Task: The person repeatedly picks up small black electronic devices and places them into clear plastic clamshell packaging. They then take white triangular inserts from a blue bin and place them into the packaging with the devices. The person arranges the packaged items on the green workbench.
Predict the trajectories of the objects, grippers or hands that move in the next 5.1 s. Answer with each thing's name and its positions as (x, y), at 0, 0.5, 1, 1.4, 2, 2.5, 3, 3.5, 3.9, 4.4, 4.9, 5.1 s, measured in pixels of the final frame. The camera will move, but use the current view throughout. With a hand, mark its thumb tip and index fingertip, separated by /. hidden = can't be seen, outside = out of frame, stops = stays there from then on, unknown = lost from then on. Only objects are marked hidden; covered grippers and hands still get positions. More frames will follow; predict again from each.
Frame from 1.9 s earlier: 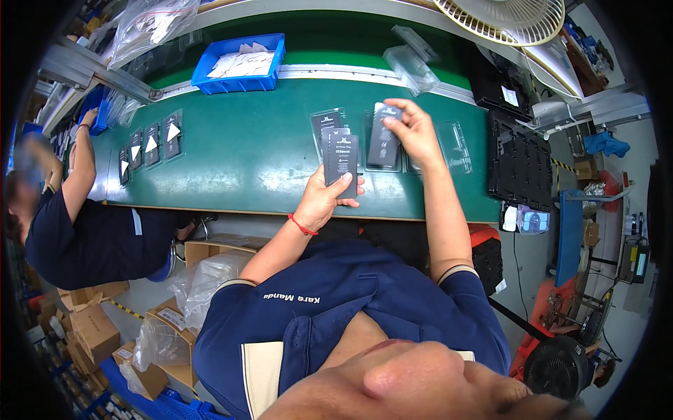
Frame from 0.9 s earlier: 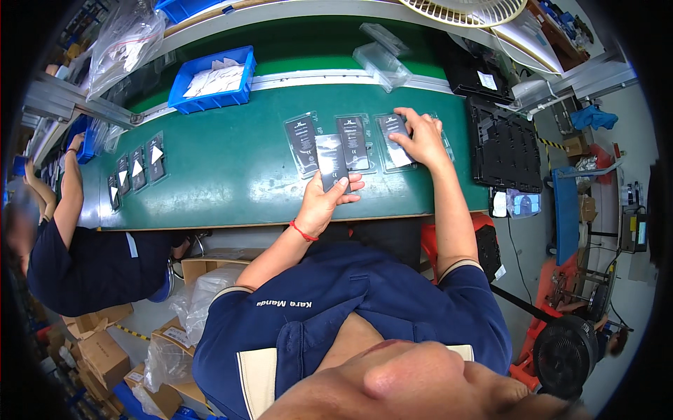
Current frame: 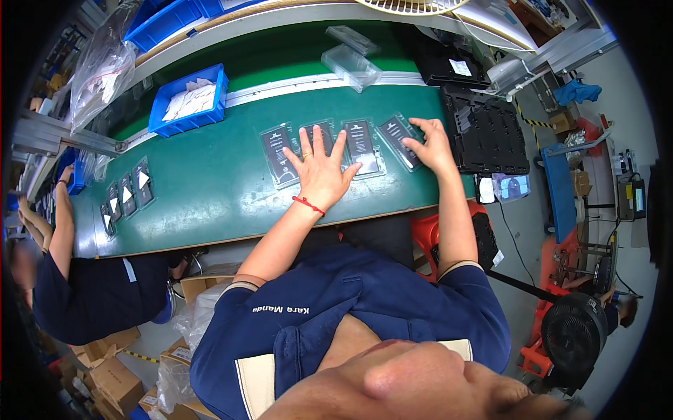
black battery in clear clamshell: (317, 142) (272, 152) (256, 162) stops
black battery in clear clamshell: (401, 142) (339, 147) (328, 147) stops
white triangular insert: hidden hidden hidden hidden hidden (179, 92) (190, 116) (204, 174) (197, 186) (219, 165) stops
white triangular insert: hidden hidden hidden hidden hidden hidden hidden (220, 163) (212, 172) (245, 169) (257, 165) (257, 165)
white triangular insert: hidden hidden hidden hidden hidden hidden hidden (220, 160) (217, 167) (248, 164) (292, 166) (291, 165)
left hand: (357, 166)/(343, 133) (310, 170)/(297, 139) (195, 95)/(200, 84) (209, 92)/(214, 86) (202, 91)/(203, 89) (185, 82)/(181, 83) (201, 113)/(199, 105) (215, 170)/(214, 162) (208, 180)/(205, 174) (250, 174)/(237, 148) (212, 96)/(210, 87) (210, 93)/(208, 90)
right hand: (406, 141)/(413, 121) (351, 143)/(353, 123) (343, 144)/(346, 125) (345, 143)/(348, 125) (343, 144)/(346, 125) (341, 145)/(346, 126) (285, 135)/(287, 121) (223, 155)/(222, 156) (221, 157)/(221, 146) (250, 164)/(249, 156) (297, 152)/(296, 136) (304, 138)/(306, 127)

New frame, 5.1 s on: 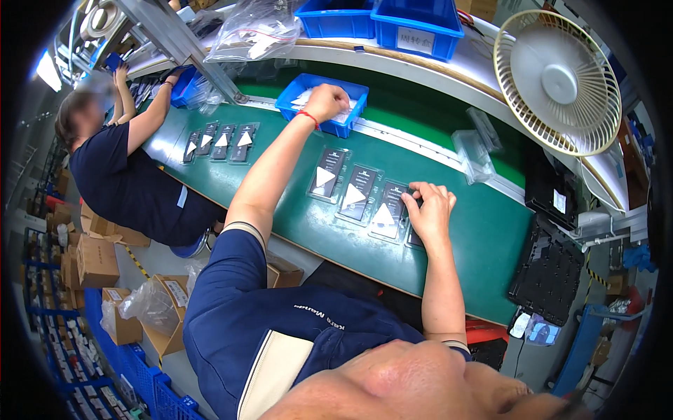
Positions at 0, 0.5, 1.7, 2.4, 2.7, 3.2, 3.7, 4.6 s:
black battery in clear clamshell: (328, 172) (328, 172) (300, 157) (239, 136) (180, 139) (199, 136) stops
black battery in clear clamshell: (359, 193) (359, 193) (327, 170) (257, 145) (218, 135) (211, 142) stops
black battery in clear clamshell: (390, 211) (390, 211) (351, 188) (271, 152) (235, 144) stops
black battery in clear clamshell: (416, 226) (416, 226) (384, 191) (300, 152) (257, 149) (262, 146) stops
white triangular insert: (323, 176) (323, 176) hidden hidden (179, 136) (193, 140) stops
white triangular insert: (353, 195) (353, 195) hidden hidden (215, 142) (206, 144) stops
white triangular insert: (383, 216) (383, 216) (346, 193) (266, 157) (231, 147) stops
white triangular insert: (345, 107) (429, 215) hidden hidden (259, 146) stops
left hand: (346, 106)/(346, 102) (425, 228)/(432, 217) (330, 170)/(308, 149) (259, 144)/(245, 130) (224, 136)/(209, 125) (378, 262)/(388, 240) (455, 292)/(454, 283) (457, 280)/(458, 280)
right hand: (406, 197)/(413, 188) (450, 183)/(455, 182) (357, 224)/(359, 191) (273, 180)/(273, 147) (254, 156)/(257, 132) (374, 288)/(361, 282) (402, 235)/(403, 222) (414, 234)/(418, 220)

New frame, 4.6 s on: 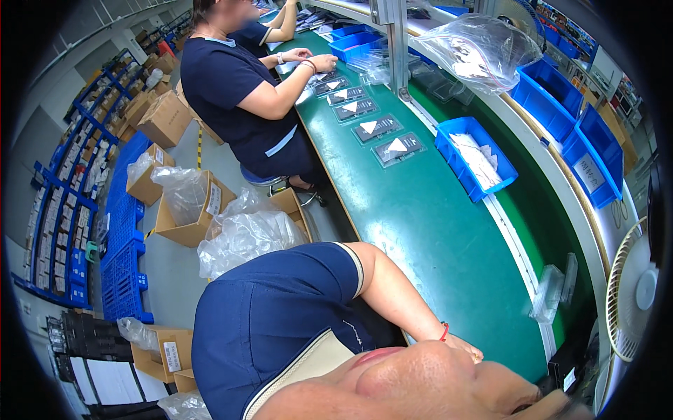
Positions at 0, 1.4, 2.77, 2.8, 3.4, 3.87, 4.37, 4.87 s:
left hand: (460, 385)/(457, 385) (441, 383)/(456, 385) (446, 370)/(459, 373) stops
right hand: (453, 319)/(464, 311) (448, 362)/(462, 363) outside outside outside outside outside outside

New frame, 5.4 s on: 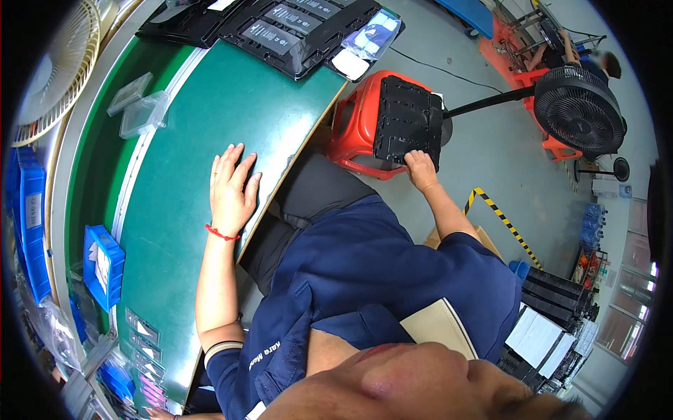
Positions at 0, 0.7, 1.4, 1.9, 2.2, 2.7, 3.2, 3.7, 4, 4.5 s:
black plastic tray: (408, 122) (397, 131) (401, 119) stops
clear plastic clamshell: hidden (139, 123) (138, 115) (124, 144) (152, 165) (205, 116) (223, 101) stops
clear plastic clamshell: hidden hidden (141, 112) (129, 140) (158, 158) (176, 161) (184, 159) (199, 142) stops
clear plastic clamshell: hidden hidden (140, 113) (127, 142) (156, 160) (174, 162) (175, 199) (169, 191) (179, 182) (179, 182)
clear plastic clamshell: hidden hidden (137, 115) (122, 146) (150, 167) (168, 169) (168, 207) (159, 242) (168, 216) (168, 216)
right hand: (406, 167)/(408, 161) (374, 86)/(387, 87) (152, 121)/(151, 89) (148, 154)/(144, 120) (173, 183)/(166, 148) (209, 134)/(216, 97) (183, 181)/(179, 141) (168, 206)/(163, 170) (248, 24)/(262, 14) outside

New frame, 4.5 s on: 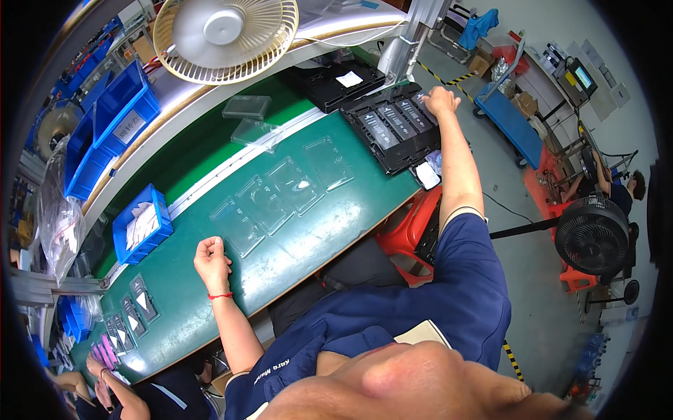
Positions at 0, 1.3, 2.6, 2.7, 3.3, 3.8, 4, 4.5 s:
black phone battery: hidden hidden hidden hidden (239, 221) (231, 242) (226, 248) (213, 262)
black phone battery: hidden hidden hidden hidden (232, 260) (229, 263) (245, 237) (264, 213)
black phone battery: (396, 121) (395, 120) (379, 126) (364, 123) (227, 267) (223, 272) (230, 258) (237, 245)
black phone battery: (379, 129) (379, 129) (382, 127) (368, 123) (231, 264) (223, 272) (226, 261) (233, 254)
left hand: (217, 238)/(219, 241) (222, 241)/(224, 244) (226, 237)/(227, 239) (227, 237)/(229, 237) (242, 263)/(238, 244) (235, 268)/(232, 252) (247, 255)/(241, 244) (250, 251)/(246, 237)
right hand: (422, 97)/(430, 96) (394, 106)/(405, 105) (371, 117)/(386, 109) (360, 110)/(374, 106) (238, 204)/(234, 193) (233, 237)/(221, 210) (240, 232)/(223, 211) (257, 208)/(248, 177)

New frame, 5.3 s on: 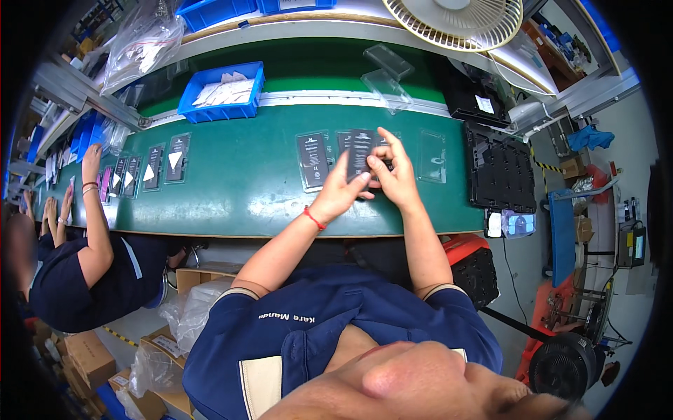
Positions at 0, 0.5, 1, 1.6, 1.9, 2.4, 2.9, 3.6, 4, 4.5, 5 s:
clear plastic clamshell: (432, 156) (423, 154) (389, 154) hidden hidden hidden hidden (365, 162) stops
clear plastic clamshell: (347, 147) (350, 150) (318, 154) (304, 157) (297, 159) (283, 162) stops
black phone battery: (346, 145) (350, 150) (318, 154) (284, 161) stops
black phone battery: (361, 161) (384, 158) (344, 170) (317, 177) stops
black phone battery: (361, 154) (420, 153) (387, 154) (377, 157) (371, 159) (362, 162) stops
white triangular insert: hidden hidden hidden hidden hidden hidden hidden (213, 72) (210, 77) (199, 72) (255, 158)
white triangular insert: hidden hidden hidden hidden hidden hidden hidden (221, 70) (214, 76) (212, 63) (281, 145)
left hand: (368, 173)/(362, 146) (391, 184)/(393, 158) (355, 192)/(359, 168) unknown
right hand: (370, 158)/(383, 130) (420, 153)/(426, 134) (376, 167)/(385, 139) (348, 187)/(366, 142) (348, 199)/(352, 154) (344, 201)/(349, 155) (344, 194)/(348, 155) unknown

